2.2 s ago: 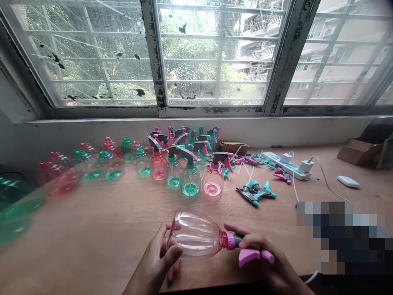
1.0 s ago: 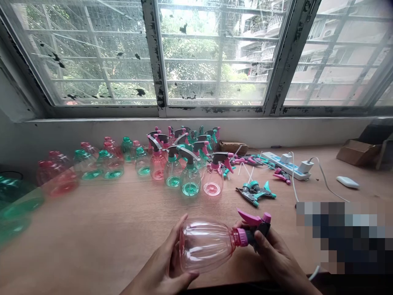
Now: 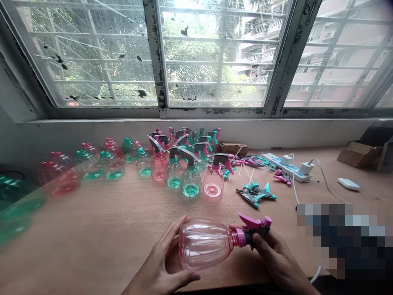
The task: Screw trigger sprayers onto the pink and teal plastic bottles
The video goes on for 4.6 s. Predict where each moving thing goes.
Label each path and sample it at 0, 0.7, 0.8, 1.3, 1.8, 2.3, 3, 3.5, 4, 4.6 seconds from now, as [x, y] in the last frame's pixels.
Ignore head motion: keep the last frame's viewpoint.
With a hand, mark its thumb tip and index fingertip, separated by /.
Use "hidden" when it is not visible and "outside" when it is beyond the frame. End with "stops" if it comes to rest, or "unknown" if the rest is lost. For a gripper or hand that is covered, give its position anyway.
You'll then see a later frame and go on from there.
pink and grey trigger sprayer: [257, 230] [255, 230] [255, 230] [255, 230] [255, 230] [255, 230] [258, 241] [258, 230] stops
left hand: [197, 272]/[187, 217] [196, 271]/[183, 213] [194, 269]/[182, 213] [195, 270]/[182, 213] [195, 267]/[182, 212] [196, 268]/[183, 211] [186, 245]/[191, 223] [195, 264]/[189, 214] [195, 271]/[183, 214] [194, 268]/[183, 212]
right hand: [252, 233]/[238, 221] [251, 231]/[237, 219] [252, 231]/[237, 219] [253, 231]/[239, 221] [252, 231]/[238, 220] [252, 231]/[238, 221] [256, 246]/[245, 239] [256, 233]/[242, 219] stops

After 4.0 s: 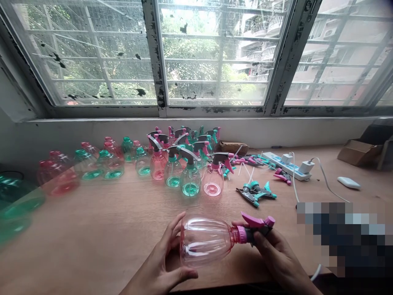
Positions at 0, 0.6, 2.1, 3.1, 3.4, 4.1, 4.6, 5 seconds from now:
left hand: [194, 271]/[182, 214] [193, 267]/[182, 211] [193, 273]/[183, 216] [190, 266]/[182, 212] [191, 263]/[181, 213] stops

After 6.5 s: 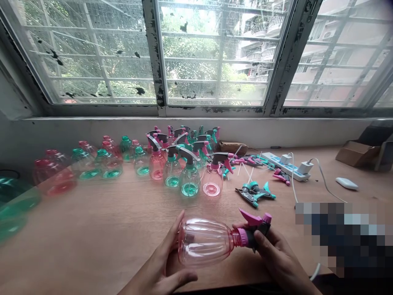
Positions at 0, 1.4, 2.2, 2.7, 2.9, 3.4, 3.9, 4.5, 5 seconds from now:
left hand: [191, 270]/[180, 214] [191, 267]/[182, 215] [191, 271]/[180, 214] [192, 266]/[182, 213] [190, 264]/[181, 214] [190, 261]/[182, 213] [190, 269]/[183, 214] [192, 271]/[181, 216] [193, 271]/[181, 216]

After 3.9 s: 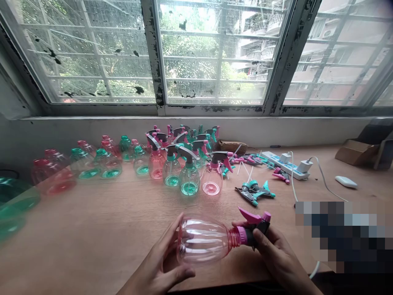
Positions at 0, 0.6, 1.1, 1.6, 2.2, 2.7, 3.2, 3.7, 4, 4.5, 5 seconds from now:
clear pink plastic bottle: [204, 240] [204, 242] [203, 241] [207, 249] [208, 251] [209, 252] [211, 253] [212, 254] [215, 257] [214, 254] [213, 251]
pink and grey trigger sprayer: [256, 228] [255, 228] [253, 228] [258, 237] [261, 234] [259, 234] [262, 234] [263, 234] stops
left hand: [189, 267]/[182, 214] [192, 270]/[181, 215] [192, 270]/[180, 215] [193, 279]/[185, 220] [191, 281]/[186, 218] [193, 285]/[185, 219] [193, 291]/[188, 220] [192, 282]/[188, 220] outside/[189, 224] [194, 294]/[191, 224] [192, 286]/[186, 220]
right hand: [255, 229]/[239, 221] [254, 229]/[239, 222] [251, 233]/[238, 225] [241, 259]/[237, 240] [243, 247]/[241, 236] [243, 247]/[243, 240] [244, 246]/[243, 237] [246, 245]/[245, 238] [247, 245]/[246, 241] [246, 243]/[245, 236] [246, 244]/[244, 237]

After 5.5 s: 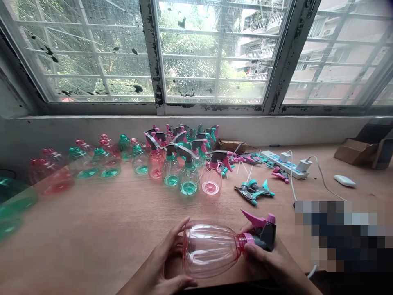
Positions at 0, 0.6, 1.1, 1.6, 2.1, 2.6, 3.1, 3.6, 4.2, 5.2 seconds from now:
left hand: [192, 284]/[187, 219] [188, 277]/[183, 219] [192, 280]/[183, 217] [191, 282]/[186, 218] [189, 280]/[186, 218] [189, 280]/[185, 221] [190, 288]/[189, 224] [190, 291]/[189, 225] [191, 291]/[189, 225] [191, 287]/[186, 220]

